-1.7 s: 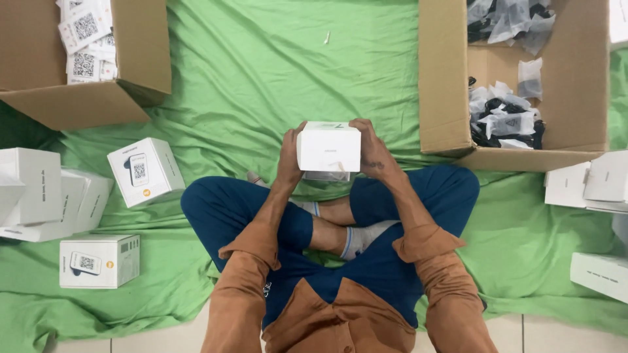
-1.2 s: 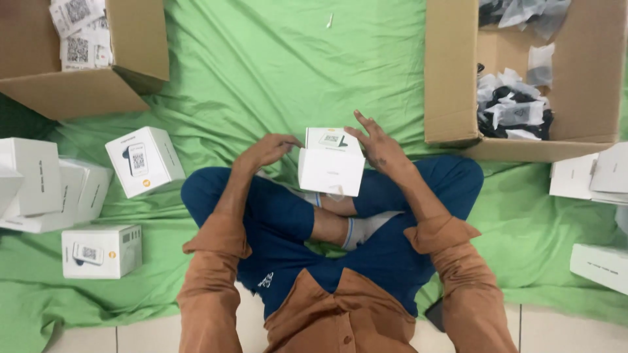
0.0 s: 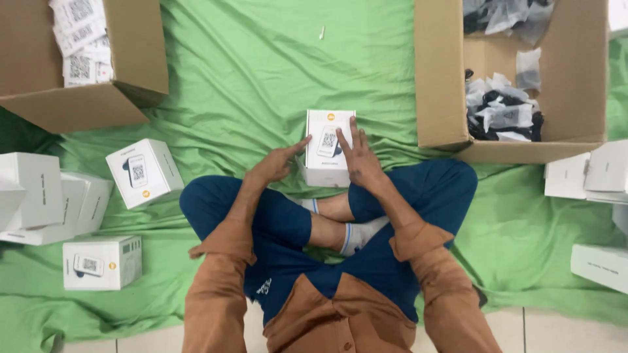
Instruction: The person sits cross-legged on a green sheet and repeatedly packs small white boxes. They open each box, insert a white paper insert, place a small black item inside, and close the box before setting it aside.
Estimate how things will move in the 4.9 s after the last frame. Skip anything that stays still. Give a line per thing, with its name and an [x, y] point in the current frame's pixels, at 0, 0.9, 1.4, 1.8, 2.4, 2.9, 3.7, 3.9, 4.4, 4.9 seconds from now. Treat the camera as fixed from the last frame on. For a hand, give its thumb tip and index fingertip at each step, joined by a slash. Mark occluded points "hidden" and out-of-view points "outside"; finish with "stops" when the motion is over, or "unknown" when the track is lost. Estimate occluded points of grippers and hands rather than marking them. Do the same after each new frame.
white product box with QR picture: [330, 147] [323, 123] [325, 115] [324, 116] [324, 125] [322, 143] [561, 247] [584, 243] [555, 231] [555, 231]
white product box with QR picture: [144, 173] [144, 173] [144, 173] [144, 173] [144, 173] [144, 173] [144, 173] [144, 173] [144, 173] [121, 175]
left hand: [288, 167]/[308, 136] [300, 117]/[297, 94] [303, 110]/[296, 91] [299, 111]/[294, 86] [304, 135]/[297, 109] [307, 154]/[293, 120] [531, 245]/[566, 222] [541, 248]/[571, 212] [224, 178]/[212, 165] [137, 187]/[114, 188]
right hand: [353, 165]/[336, 130] [348, 114]/[350, 92] [346, 111]/[348, 92] [347, 112]/[348, 92] [345, 134]/[344, 104] [331, 160]/[354, 122] [571, 269]/[594, 272] [593, 266]/[608, 270] [352, 166]/[363, 140] [143, 166]/[157, 153]

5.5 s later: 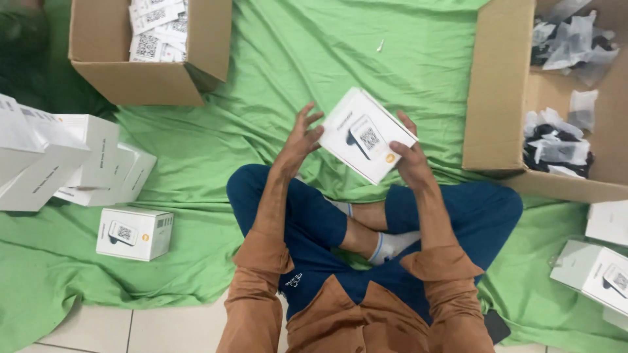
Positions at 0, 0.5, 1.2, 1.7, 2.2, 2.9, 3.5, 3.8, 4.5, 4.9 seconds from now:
white product box with QR picture: [365, 135] [403, 160] [374, 163] [380, 168] [380, 174] [377, 164] [374, 172] [376, 179] [384, 162] [412, 162]
black cable in translucent wrapper: hidden hidden hidden hidden hidden hidden [358, 166] [388, 137] [432, 179] [592, 136]
left hand: [331, 134]/[314, 106] [386, 157]/[363, 152] [381, 168]/[382, 149] [389, 175]/[391, 162] [357, 177]/[366, 154] [365, 178]/[365, 158] [366, 170]/[366, 157] [369, 166]/[362, 137] [393, 174]/[409, 139] [555, 143]/[591, 130]
right hand: [390, 143]/[398, 113] [425, 152]/[422, 143] [397, 119]/[396, 119] [389, 209]/[379, 199] [390, 156]/[387, 149] [362, 162]/[372, 156] [365, 170]/[367, 165] [384, 159]/[395, 144] [427, 184]/[430, 179] [573, 145]/[609, 128]

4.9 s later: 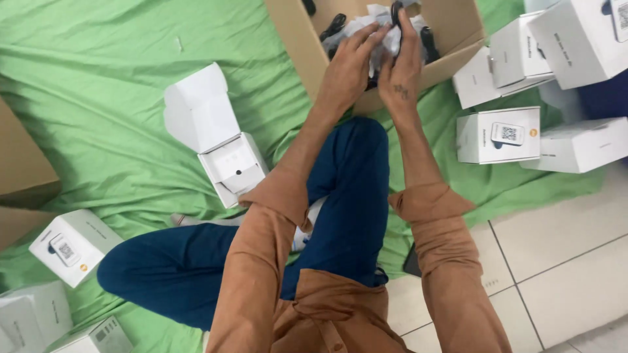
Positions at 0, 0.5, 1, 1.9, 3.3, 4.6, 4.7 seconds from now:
white product box with QR picture: [234, 170] [234, 170] [235, 169] [231, 183] [218, 168] [276, 153] [352, 152]
left hand: [366, 61]/[382, 31] [294, 137]/[291, 123] [236, 175]/[191, 152] [219, 177]/[213, 171] [197, 170]/[195, 156] [265, 189]/[237, 147] [317, 189]/[307, 150]
right hand: [384, 51]/[398, 18] [377, 87]/[390, 61] [261, 161]/[242, 120] [260, 178]/[237, 141] [257, 172]/[239, 131] [289, 183]/[310, 121] [343, 189]/[379, 134]

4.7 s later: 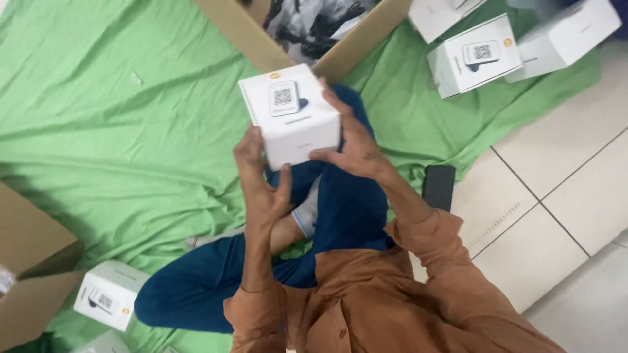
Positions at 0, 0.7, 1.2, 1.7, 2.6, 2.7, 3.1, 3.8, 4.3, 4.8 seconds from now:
white product box with QR picture: [291, 115] [542, 12] hidden hidden hidden hidden hidden hidden hidden hidden
white product box with QR picture: [111, 294] [111, 294] [111, 294] [111, 294] [234, 175] [244, 163] [228, 186] [222, 202] [221, 193] [221, 193]
left hand: [283, 163]/[256, 127] [453, 96]/[476, 39] [196, 258]/[170, 251] outside [211, 193]/[196, 183] [229, 184]/[219, 180] [227, 201]/[227, 217] [263, 215]/[246, 203] [240, 204]/[218, 187] [233, 210]/[219, 205]
right hand: [309, 156]/[323, 92] [528, 28]/[596, 1] [292, 127]/[299, 94] [94, 324]/[85, 292] [224, 160]/[210, 134] [244, 154]/[235, 122] [239, 178]/[227, 146] [245, 210]/[213, 181] [209, 155]/[213, 149] [207, 179]/[212, 172]

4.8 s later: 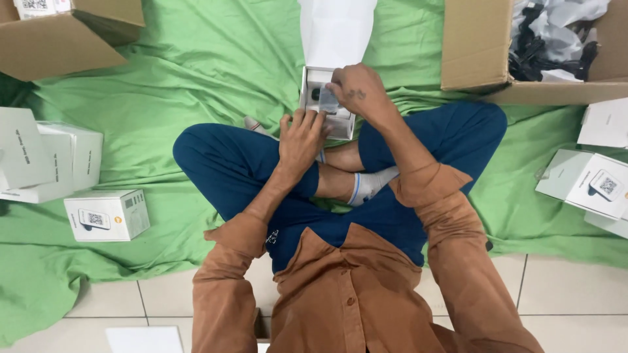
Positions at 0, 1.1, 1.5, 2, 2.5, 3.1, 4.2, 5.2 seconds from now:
white product box with QR picture: [328, 103] [330, 105] [327, 112] [345, 105] [345, 105] [327, 112] [323, 108] [327, 104]
black cable in translucent wrapper: [327, 98] [326, 98] [326, 98] [553, 52] hidden hidden hidden hidden
left hand: [328, 126]/[322, 113] [321, 88]/[322, 92] [319, 95]/[318, 94] [550, 47]/[561, 36] [351, 111]/[315, 46] [316, 111]/[298, 66] [317, 122]/[299, 62] [296, 54]/[289, 39]
right hand: [330, 81]/[337, 78] [334, 113]/[336, 103] [327, 107]/[331, 97] [560, 47]/[568, 42] [376, 140]/[399, 92] [333, 118]/[344, 81] [330, 120]/[345, 84] [351, 60]/[360, 47]

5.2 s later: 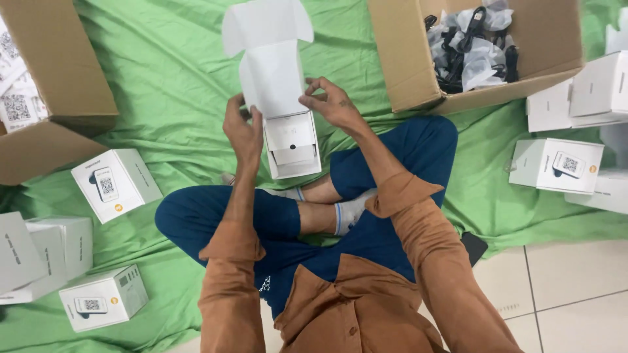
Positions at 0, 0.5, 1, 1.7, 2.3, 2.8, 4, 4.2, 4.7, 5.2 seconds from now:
white product box with QR picture: [291, 142] [287, 144] [285, 146] [273, 132] [286, 134] [285, 130] [280, 135] [279, 135] [283, 131] [515, 152]
left hand: [252, 106]/[243, 95] [275, 142]/[267, 136] [269, 140]/[260, 132] [252, 132]/[252, 125] [267, 130]/[262, 124] [265, 131]/[262, 122] [259, 144]/[244, 116] [261, 141]/[243, 108] [262, 141]/[248, 126] [465, 178]/[484, 147]
right hand: [302, 100]/[309, 88] [311, 145]/[305, 110] [313, 137]/[302, 112] [307, 141]/[296, 110] [305, 137]/[305, 100] [307, 131]/[307, 98] [312, 148]/[300, 109] [308, 141]/[299, 106] [300, 141]/[313, 99] [460, 194]/[533, 180]

